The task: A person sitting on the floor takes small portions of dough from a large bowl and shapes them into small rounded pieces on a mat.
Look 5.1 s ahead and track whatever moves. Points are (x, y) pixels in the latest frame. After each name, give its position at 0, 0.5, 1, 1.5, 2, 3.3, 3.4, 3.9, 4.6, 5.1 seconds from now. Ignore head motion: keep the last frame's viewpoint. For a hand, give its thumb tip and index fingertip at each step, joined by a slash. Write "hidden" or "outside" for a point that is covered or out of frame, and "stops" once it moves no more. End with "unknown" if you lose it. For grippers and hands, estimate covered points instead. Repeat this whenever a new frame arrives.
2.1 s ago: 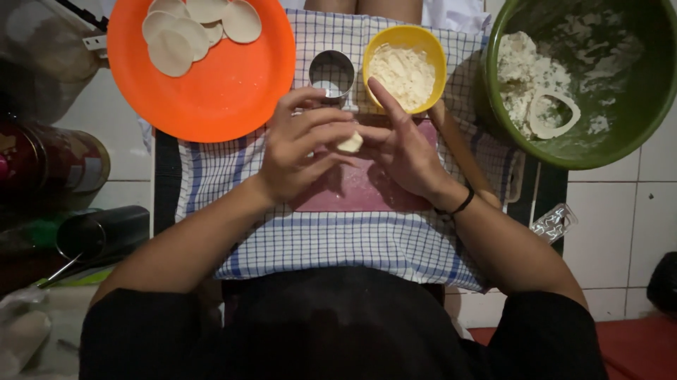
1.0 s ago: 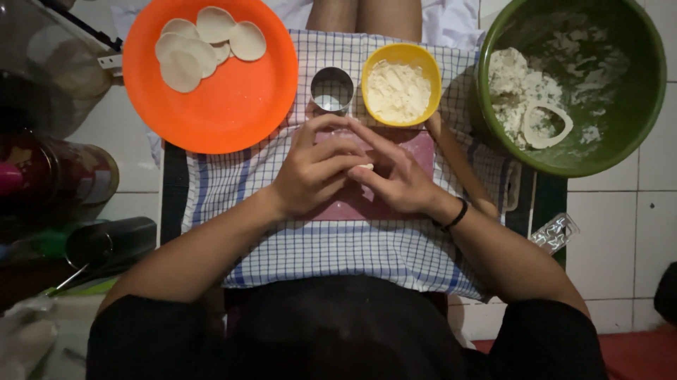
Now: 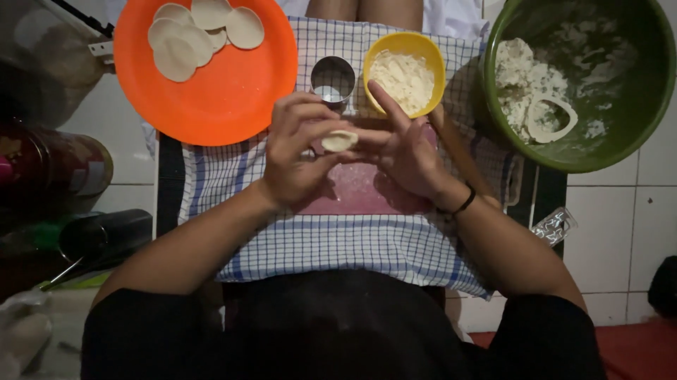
small piece of dough: (340, 140) (355, 166) (356, 161) (360, 162) hidden (333, 129) (332, 131) (336, 133) stops
left hand: (359, 153)/(349, 122) (368, 181)/(369, 147) (364, 163)/(369, 145) (360, 160)/(371, 149) (363, 156)/(373, 145) (342, 145)/(329, 94) (343, 147)/(330, 98) (352, 149)/(338, 105) (348, 150)/(340, 109) (349, 151)/(345, 112)
right hand: (424, 126)/(373, 86) (365, 172)/(352, 115) (362, 167)/(352, 115) (361, 178)/(351, 112) (359, 160)/(350, 115) (428, 114)/(369, 89) (380, 131)/(359, 98) (372, 145)/(352, 150) (372, 123)/(376, 85) (394, 120)/(392, 115)

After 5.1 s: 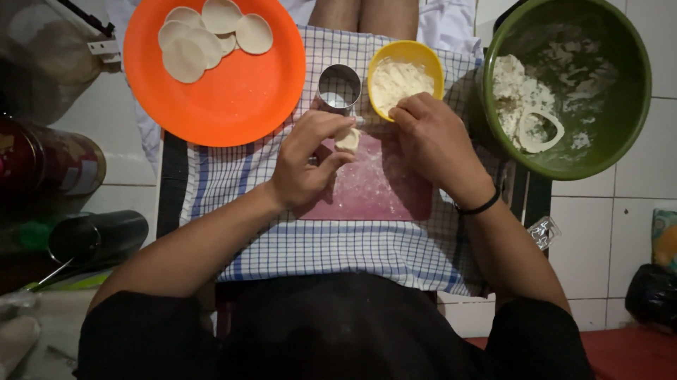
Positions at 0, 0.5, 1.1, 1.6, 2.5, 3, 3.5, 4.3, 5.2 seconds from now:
small piece of dough: (347, 139) (348, 141) (353, 144) (350, 141) (350, 144) (346, 150) (348, 151) (368, 148) (351, 173)
left hand: (357, 156)/(354, 117) (359, 157)/(353, 117) (363, 154)/(362, 127) (360, 153)/(358, 127) (361, 153)/(359, 127) (357, 166)/(352, 126) (360, 169)/(354, 128) (372, 175)/(368, 132) (341, 136)/(347, 137)
right hand: (398, 127)/(396, 123) (395, 138)/(386, 126) (373, 141)/(376, 96) (384, 113)/(393, 105) (394, 102)/(390, 95) (393, 118)/(390, 116) (351, 162)/(347, 160) (356, 154)/(345, 155) (353, 177)/(326, 165)

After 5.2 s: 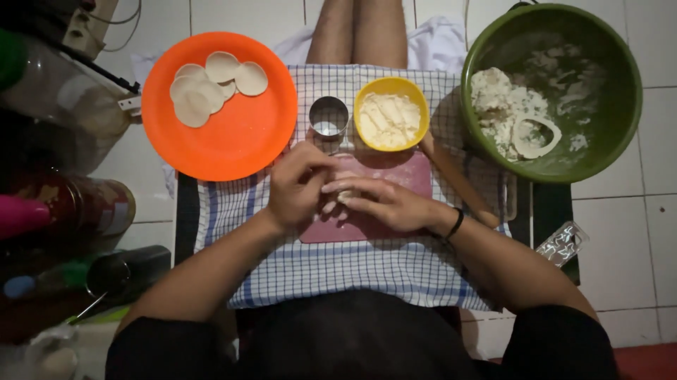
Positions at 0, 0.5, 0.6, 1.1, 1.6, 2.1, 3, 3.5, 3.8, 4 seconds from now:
small piece of dough: (345, 195) (343, 204) (343, 205) (357, 158) (356, 172) (355, 169) (348, 189) (349, 199) (347, 202) (343, 203)
left hand: (334, 162)/(339, 163) (338, 167)/(335, 180) (327, 155)/(333, 187) (371, 222)/(368, 196) (365, 205)/(368, 193) (344, 194)/(348, 184) (339, 167)/(339, 160) (335, 158)/(339, 154) stops
right hand: (346, 199)/(321, 190) (346, 226)/(329, 205) (346, 230)/(324, 201) (373, 153)/(345, 157) (365, 154)/(345, 174) (367, 151)/(342, 165) (345, 196)/(333, 182) (345, 203)/(329, 201) (344, 203)/(331, 208) (342, 227)/(323, 199)

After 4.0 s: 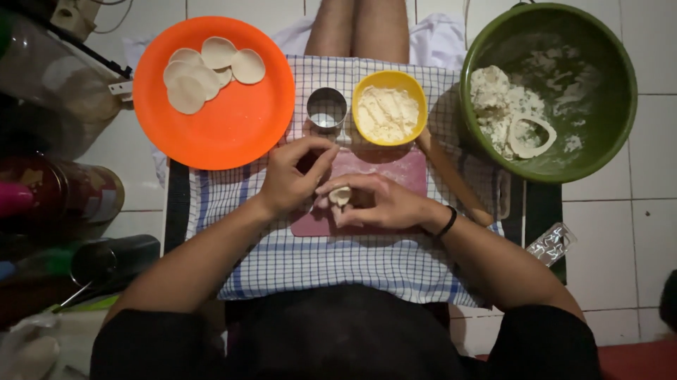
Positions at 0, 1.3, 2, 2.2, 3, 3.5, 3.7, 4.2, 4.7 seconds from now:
small piece of dough: (340, 195) (343, 208) (362, 181) (356, 177) (350, 188) (363, 198) (360, 198) (349, 198) (338, 197)
right hand: (339, 219)/(320, 190) (340, 203)/(320, 208) (346, 193)/(335, 161) (343, 183)/(328, 171) (341, 204)/(327, 202) (340, 206)/(322, 185) (345, 190)/(322, 171) (344, 195)/(317, 187) (340, 202)/(314, 165)

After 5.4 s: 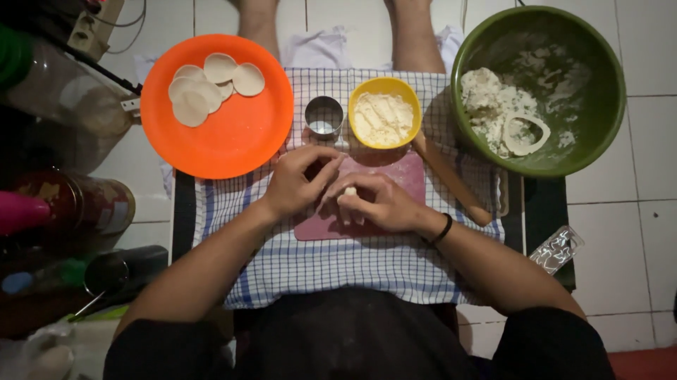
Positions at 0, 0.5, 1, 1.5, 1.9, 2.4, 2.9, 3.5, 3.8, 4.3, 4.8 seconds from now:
small piece of dough: (350, 192) (357, 192) hidden hidden hidden hidden hidden hidden (356, 210) (356, 202) (350, 207)
left hand: (338, 164)/(340, 157) (332, 153)/(320, 177) (307, 218)/(311, 215) (193, 238)/(177, 244) (188, 225)/(184, 251) (229, 215)/(232, 191) (372, 165)/(375, 177) (372, 158)/(375, 168) (373, 156)/(375, 170) (369, 157)/(374, 168) (366, 154)/(370, 163)
right hand: (340, 197)/(327, 195) (345, 198)/(332, 188) (419, 230)/(401, 218) (537, 223)/(542, 230) (529, 224)/(535, 233) (515, 264)/(488, 247) (351, 194)/(342, 202) (354, 189)/(343, 195) (353, 196)/(341, 206) (353, 205)/(337, 207) (357, 220)/(327, 192)

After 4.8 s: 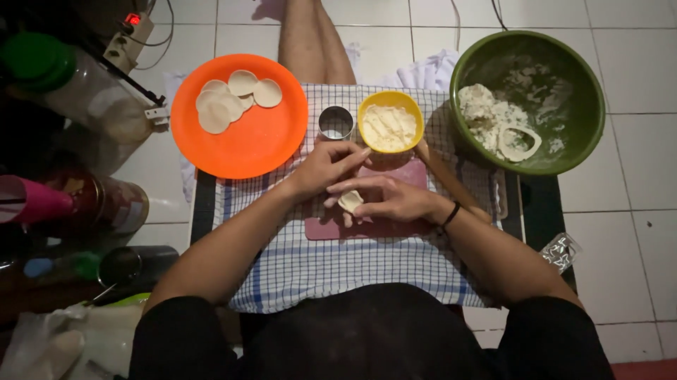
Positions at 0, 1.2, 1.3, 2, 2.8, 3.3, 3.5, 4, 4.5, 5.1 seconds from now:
right hand: (357, 213)/(329, 188) (352, 227)/(331, 200) (352, 226)/(334, 204) (352, 209)/(340, 214) (364, 218)/(338, 197) (360, 205)/(345, 206) (359, 205)/(351, 211) (362, 185)/(351, 207) (357, 210)/(337, 210) (359, 215)/(328, 195)

